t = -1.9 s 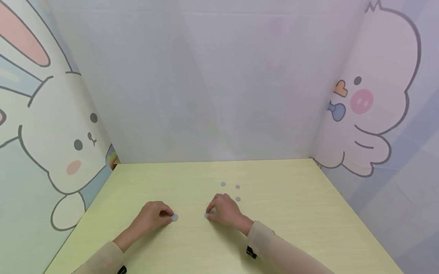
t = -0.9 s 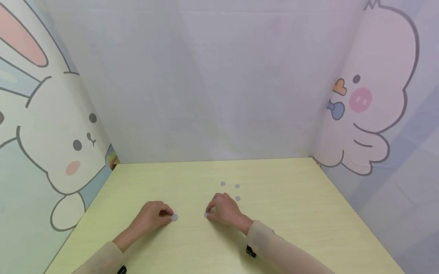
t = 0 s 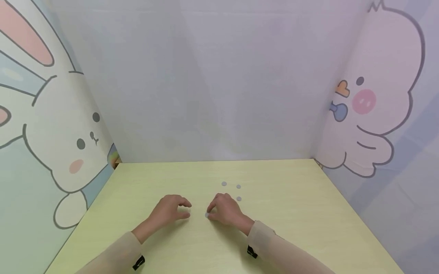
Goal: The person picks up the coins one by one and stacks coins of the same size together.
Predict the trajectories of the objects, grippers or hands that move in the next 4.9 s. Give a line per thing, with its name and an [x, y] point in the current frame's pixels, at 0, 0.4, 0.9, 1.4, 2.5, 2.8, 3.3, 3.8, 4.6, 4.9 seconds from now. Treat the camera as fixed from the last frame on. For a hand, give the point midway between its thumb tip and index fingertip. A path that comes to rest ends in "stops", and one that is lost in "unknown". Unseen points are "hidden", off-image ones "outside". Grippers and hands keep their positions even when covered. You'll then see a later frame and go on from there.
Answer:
left hand: [188, 215] [197, 218] [203, 219] [205, 218] stops
right hand: [207, 219] [207, 219] [208, 218] [208, 218] [209, 218] [209, 218] [212, 214] [227, 190] [227, 184] [225, 186]

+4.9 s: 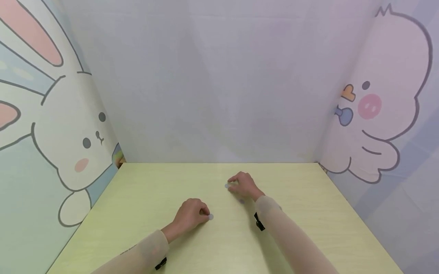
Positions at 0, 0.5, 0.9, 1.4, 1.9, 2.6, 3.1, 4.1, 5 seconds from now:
medium silver coin: [227, 186] [227, 185] [227, 185] [227, 186] [228, 187] [227, 187] [227, 188] [226, 193] [220, 207]
right hand: [228, 188] [227, 187] [227, 188] [226, 188] [227, 189] [226, 189] [226, 190] [226, 196] [220, 210]

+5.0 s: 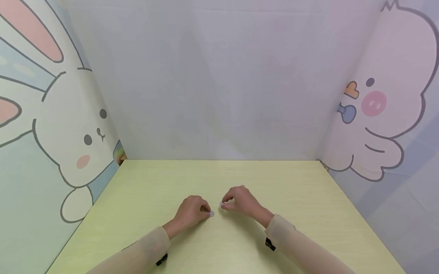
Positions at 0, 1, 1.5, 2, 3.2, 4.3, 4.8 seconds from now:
medium silver coin: [222, 205] [213, 213] stops
right hand: [221, 207] [213, 216] stops

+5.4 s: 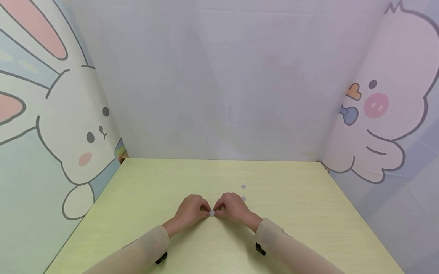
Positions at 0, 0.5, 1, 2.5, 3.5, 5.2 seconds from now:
small silver coin: [244, 199] [244, 199] [244, 199] [244, 199] [243, 199] [238, 213]
right hand: [213, 216] [214, 216] [214, 216] [245, 197] [244, 202] [239, 215]

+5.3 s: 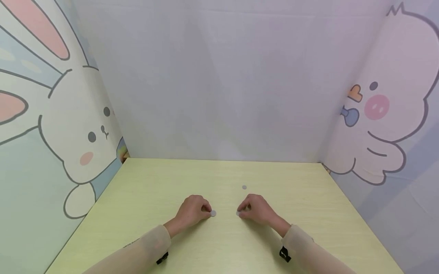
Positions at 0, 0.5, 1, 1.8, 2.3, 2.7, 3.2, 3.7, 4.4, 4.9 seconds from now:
left hand: [211, 217] [212, 218] [211, 217] [211, 217] [209, 215] [216, 213] [229, 216] [234, 216] stops

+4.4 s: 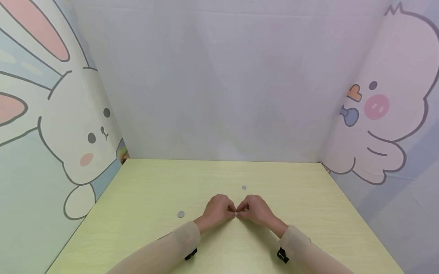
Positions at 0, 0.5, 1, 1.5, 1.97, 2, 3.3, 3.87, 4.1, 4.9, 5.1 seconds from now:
small silver coin: [244, 187] [244, 187] [244, 187] [244, 187] [244, 187] [244, 187] [244, 189] [244, 189] [244, 189] [243, 194] [242, 198]
right hand: [237, 216] [237, 216] [246, 204] [249, 191] [247, 189] [247, 189] [245, 190] [244, 190] [244, 191] [244, 196] [244, 199]

